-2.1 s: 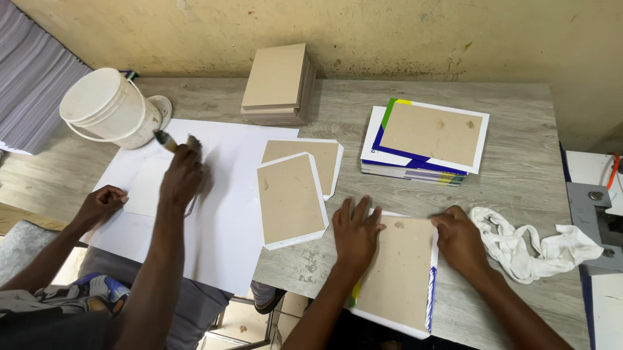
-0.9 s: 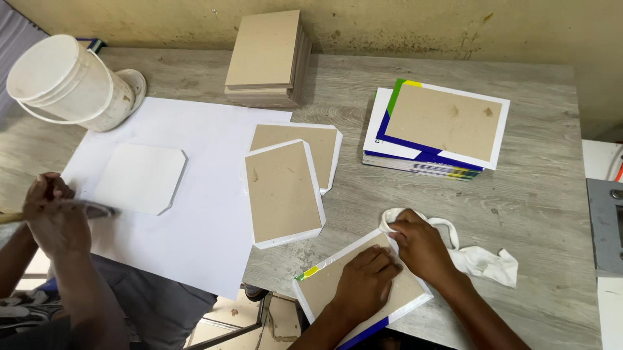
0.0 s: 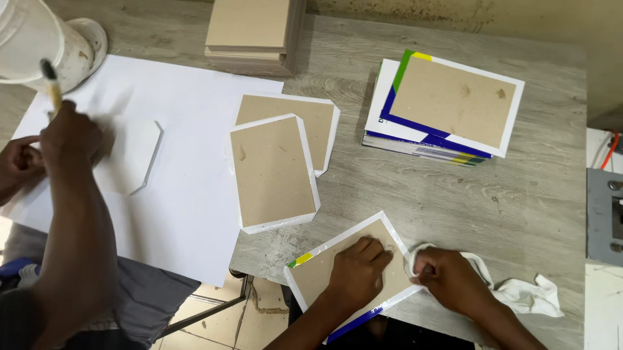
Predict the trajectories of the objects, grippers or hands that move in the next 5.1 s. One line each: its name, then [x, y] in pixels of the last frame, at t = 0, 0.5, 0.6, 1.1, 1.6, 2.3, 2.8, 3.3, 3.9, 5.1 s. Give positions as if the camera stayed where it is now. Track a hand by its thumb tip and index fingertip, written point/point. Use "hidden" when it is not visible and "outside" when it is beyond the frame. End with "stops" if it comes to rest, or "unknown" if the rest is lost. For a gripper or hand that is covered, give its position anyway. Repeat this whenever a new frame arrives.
cardboard cover with blue, green and yellow printed wrap: [352, 277] [354, 278] [354, 274] [361, 279] outside outside outside outside outside outside
white cloth rag: [496, 287] [491, 294] [501, 302] [531, 294] [516, 284] stops
left hand: [371, 261]/[390, 256] [369, 268]/[378, 268] [371, 268]/[385, 262] [321, 304]/[319, 298] [358, 344]/[354, 321] [391, 344]/[398, 336] [395, 319]/[395, 332] [406, 323]/[409, 339] outside/[397, 331] [384, 336]/[396, 340]
right hand: [412, 273]/[421, 276] [408, 268]/[421, 273] [420, 284]/[432, 289] [456, 252]/[470, 236] [357, 322]/[358, 324] [398, 317]/[395, 320] [403, 329]/[403, 330] [406, 324]/[423, 342] [476, 280]/[469, 292] [394, 336]/[406, 340]

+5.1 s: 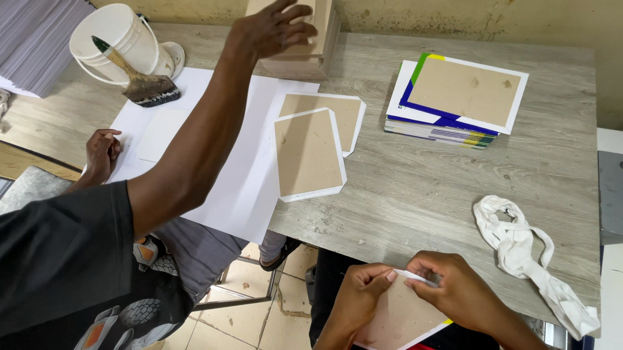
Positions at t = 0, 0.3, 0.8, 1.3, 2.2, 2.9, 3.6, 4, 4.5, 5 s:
cardboard cover with blue, green and yellow printed wrap: [401, 313] [393, 314] [392, 313] [386, 310] [403, 301] [411, 287] [396, 249] [384, 247] [377, 248] [378, 253]
white cloth rag: [528, 258] [528, 258] [528, 258] [528, 258] [528, 258] [528, 258] [528, 258] [528, 258] [452, 231] [406, 214]
left hand: [396, 272]/[407, 278] [388, 267]/[391, 284] [381, 266]/[396, 272] [377, 269]/[382, 281] [359, 242]/[369, 244] [375, 239]/[385, 230] [408, 211]/[415, 187] [402, 226]/[413, 207] [391, 228]/[398, 215] [387, 230]/[397, 218]
right hand: [407, 282]/[417, 286] [404, 282]/[410, 284] [400, 280]/[404, 280] [398, 279]/[404, 279] [446, 260]/[449, 272] [454, 240]/[442, 240] [426, 225]/[423, 205] [468, 246]/[475, 225] [412, 223]/[414, 222] [396, 208]/[405, 207]

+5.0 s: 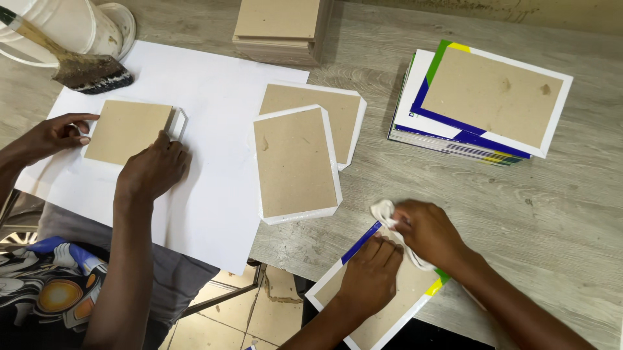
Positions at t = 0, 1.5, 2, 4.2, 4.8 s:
cardboard cover with blue, green and yellow printed wrap: [378, 292] outside outside [415, 347] outside
white cloth rag: [409, 238] [497, 251] stops
left hand: [388, 263]/[401, 249] [403, 306]/[404, 322] outside [411, 341]/[410, 343] outside
right hand: [398, 229]/[408, 231] [428, 293]/[424, 318] [415, 347]/outside [425, 315]/[411, 314] outside

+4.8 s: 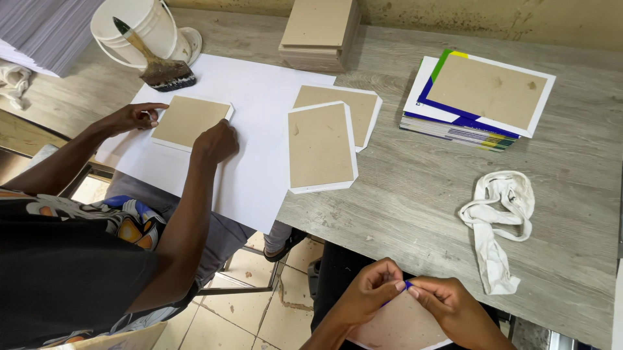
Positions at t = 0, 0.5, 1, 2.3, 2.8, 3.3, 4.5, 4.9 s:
cardboard cover with blue, green and yellow printed wrap: [403, 325] [401, 326] [402, 323] [410, 323] [564, 79] [471, 94] stops
cardboard panel with white paper border: [343, 111] [343, 111] [343, 111] [343, 111] [343, 111] [343, 111] [321, 95] [341, 52]
left hand: [405, 283]/[398, 287] [406, 284]/[398, 285] [404, 280]/[405, 281] [415, 281]/[412, 281] [245, 166]/[248, 173] [219, 153]/[225, 151] [295, 197]/[295, 188] [295, 195]/[296, 186]
right hand: [408, 288]/[399, 305] [407, 288]/[406, 306] [410, 287]/[409, 307] [414, 286]/[402, 295] [371, 229]/[373, 224] [499, 151]/[483, 127] [346, 105]/[350, 105] [377, 48]/[383, 37]

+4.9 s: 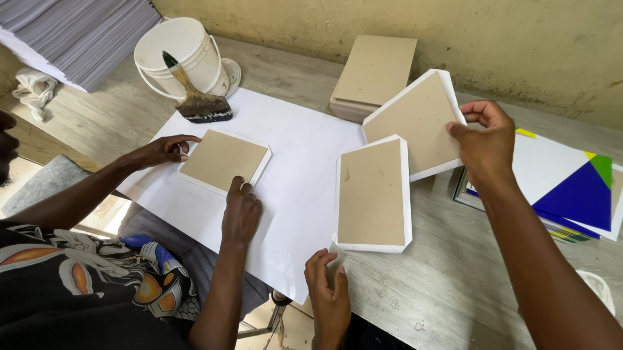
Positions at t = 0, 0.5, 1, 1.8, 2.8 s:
white cloth rag: [596, 292] [596, 292] [593, 313] [613, 299] [499, 284]
cardboard panel with white paper border: [414, 126] [494, 286] outside [467, 344] [483, 349]
left hand: [339, 270]/[339, 256] [418, 274]/[407, 209] [426, 310]/[433, 318] [431, 290]/[435, 278] [495, 333]/[510, 313]
right hand: [450, 124]/[460, 114] [573, 308]/[594, 298] outside/[599, 345] [522, 341]/[519, 314] [505, 308]/[491, 295]

